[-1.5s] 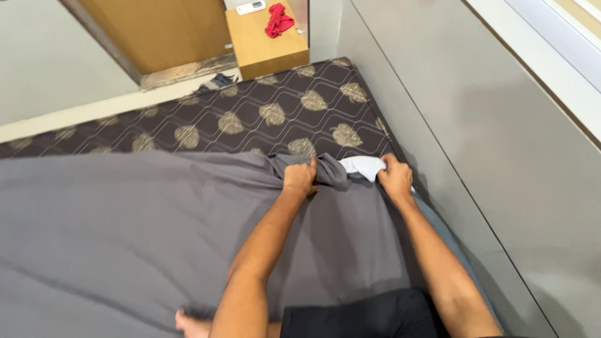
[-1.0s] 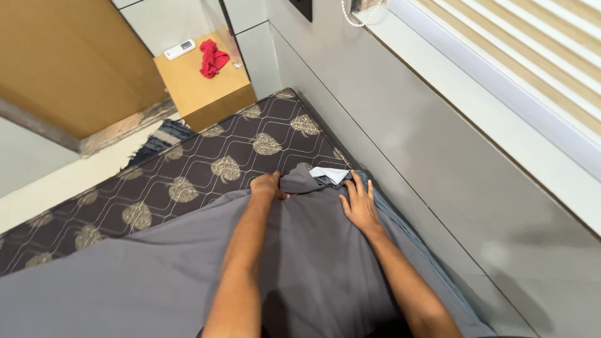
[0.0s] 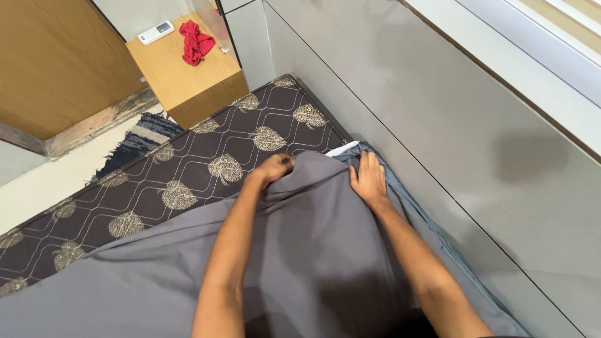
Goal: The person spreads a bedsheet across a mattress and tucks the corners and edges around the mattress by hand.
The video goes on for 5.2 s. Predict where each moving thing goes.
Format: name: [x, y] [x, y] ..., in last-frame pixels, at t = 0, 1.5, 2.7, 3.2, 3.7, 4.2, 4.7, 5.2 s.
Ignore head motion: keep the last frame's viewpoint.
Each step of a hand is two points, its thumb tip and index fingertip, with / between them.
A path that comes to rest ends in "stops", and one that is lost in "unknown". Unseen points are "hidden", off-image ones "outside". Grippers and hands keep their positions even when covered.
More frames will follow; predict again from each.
gray fitted bedsheet: [272, 258] [271, 245] [279, 180] [261, 183] [262, 187] [254, 192] [202, 217] [171, 234]
left hand: [299, 160]/[297, 160] [284, 130]/[279, 125] [295, 86]/[288, 93] [271, 100]/[274, 107] [276, 99]/[275, 108] [273, 101]/[269, 108] [247, 114]/[245, 121] [236, 122]/[228, 124]
right hand: [351, 168]/[363, 152] [324, 158]/[322, 134] [301, 101]/[301, 90] [302, 94]/[305, 101] [304, 98]/[302, 106] [313, 102]/[306, 112] [314, 104]/[318, 121] [259, 142]/[265, 115]

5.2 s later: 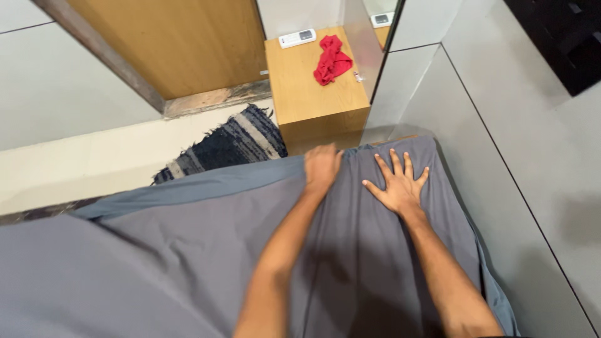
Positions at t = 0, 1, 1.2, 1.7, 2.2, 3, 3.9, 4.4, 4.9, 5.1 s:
gray fitted bedsheet: [249, 249] [265, 263] [258, 269] [299, 273] [320, 307] [358, 323] [375, 321] [390, 326] [415, 334] outside
left hand: [343, 153]/[333, 152] [268, 208]/[257, 187] [265, 211]/[256, 187] [261, 208]/[251, 184] [388, 301]/[376, 257] [403, 303]/[397, 256] [396, 278]/[389, 233] outside outside outside
right hand: [364, 184]/[378, 155] [383, 172]/[392, 149] [388, 165]/[395, 143] [440, 284]/[456, 257] [465, 330]/[490, 302] outside [544, 333]/[523, 327] outside outside outside

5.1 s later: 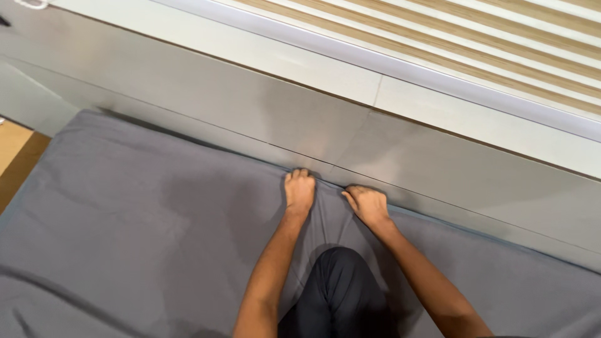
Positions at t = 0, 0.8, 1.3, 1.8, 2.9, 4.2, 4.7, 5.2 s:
gray fitted bedsheet: [235, 239] [247, 236] [251, 236] [278, 245] [337, 261] outside outside outside
left hand: [309, 182]/[308, 181] [318, 176]/[304, 171] [319, 176]/[302, 173] [324, 195]/[322, 180] [367, 216]/[356, 192] [184, 272]/[171, 244] outside outside
right hand: [346, 193]/[352, 192] [348, 190]/[359, 193] [350, 188]/[359, 191] [402, 209]/[407, 206] [444, 226]/[446, 221] [418, 206]/[421, 202] [241, 284]/[222, 267] outside/[88, 324]

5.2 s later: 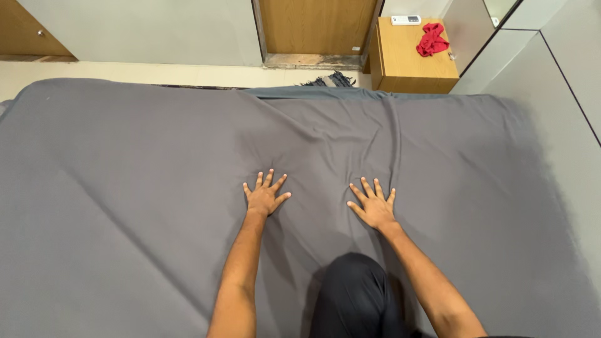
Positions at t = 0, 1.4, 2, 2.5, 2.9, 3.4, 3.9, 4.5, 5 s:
gray fitted bedsheet: [291, 211] [278, 167] [202, 197] [205, 216] [200, 214] [200, 214] [204, 179] [214, 180] [269, 171]
left hand: [291, 195]/[284, 175] [281, 152]/[273, 133] [143, 298]/[117, 292] [153, 283]/[126, 276] [149, 279]/[122, 273] [148, 282]/[118, 277] [156, 265]/[132, 256] [138, 288]/[114, 286] [241, 194]/[231, 186]
right hand: [349, 205]/[352, 185] [323, 125]/[331, 110] [308, 144]/[315, 127] [278, 191]/[268, 170] [286, 197]/[277, 182] [281, 159]/[279, 142] [272, 110]/[268, 100] [336, 83]/[329, 72] [384, 100]/[376, 84]

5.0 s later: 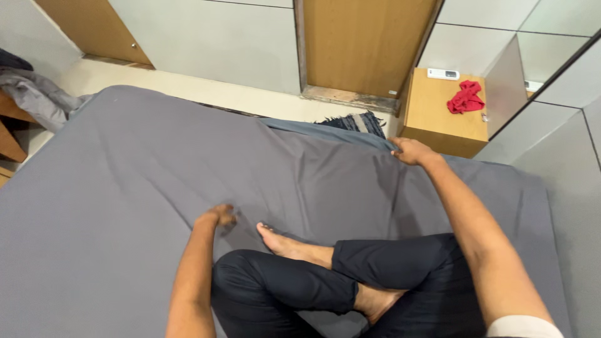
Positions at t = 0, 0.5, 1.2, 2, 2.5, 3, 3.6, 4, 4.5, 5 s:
gray fitted bedsheet: [263, 202] [286, 201] [305, 204] [320, 217] [323, 221] [324, 222] [325, 223] [324, 227] [327, 228] [333, 222]
left hand: [231, 218]/[226, 208] [297, 146]/[293, 137] [335, 152]/[337, 146] [368, 157]/[360, 161] [364, 165]/[359, 168] [363, 163]/[363, 161] [366, 169]/[362, 169] [361, 166]/[358, 169] [369, 165]/[359, 166] [402, 163]/[387, 166]
right hand: [391, 155]/[387, 138] [402, 154]/[402, 145] [381, 159]/[377, 162] [397, 168]/[398, 174] [390, 167]/[391, 175] [396, 174]/[401, 176] [394, 175]/[391, 177] [382, 159]/[388, 164] [399, 167]/[398, 173] [416, 172]/[424, 180]

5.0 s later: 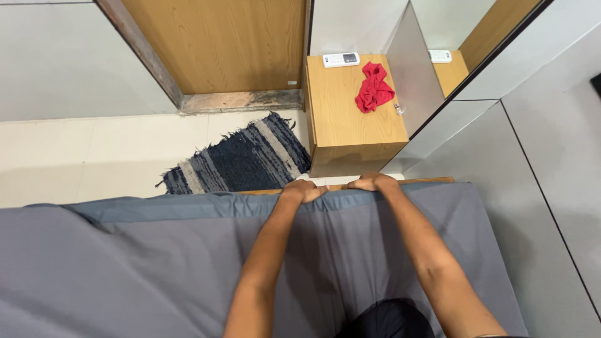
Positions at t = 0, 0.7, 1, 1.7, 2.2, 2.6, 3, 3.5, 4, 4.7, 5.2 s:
gray fitted bedsheet: [277, 263] [262, 269] [241, 262] [262, 254] [252, 256] [229, 255] [235, 251] [227, 251] [227, 247] [231, 245] [235, 244]
left hand: [329, 185]/[315, 185] [319, 185]/[311, 183] [273, 200]/[263, 187] [255, 174]/[255, 174] [250, 174]/[250, 172] [223, 178]/[213, 176] [221, 170]/[224, 168] [234, 178]/[227, 177] [230, 178]/[227, 179] [241, 175]/[235, 174] [242, 175]/[232, 177]
right hand: [347, 187]/[358, 188] [352, 175]/[360, 177] [325, 197]/[331, 187] [327, 158]/[333, 158] [322, 164]/[327, 165] [292, 177]/[295, 179] [284, 172]/[284, 170] [268, 180]/[275, 181] [265, 181]/[269, 180] [265, 176]/[268, 184] [248, 176]/[261, 179]

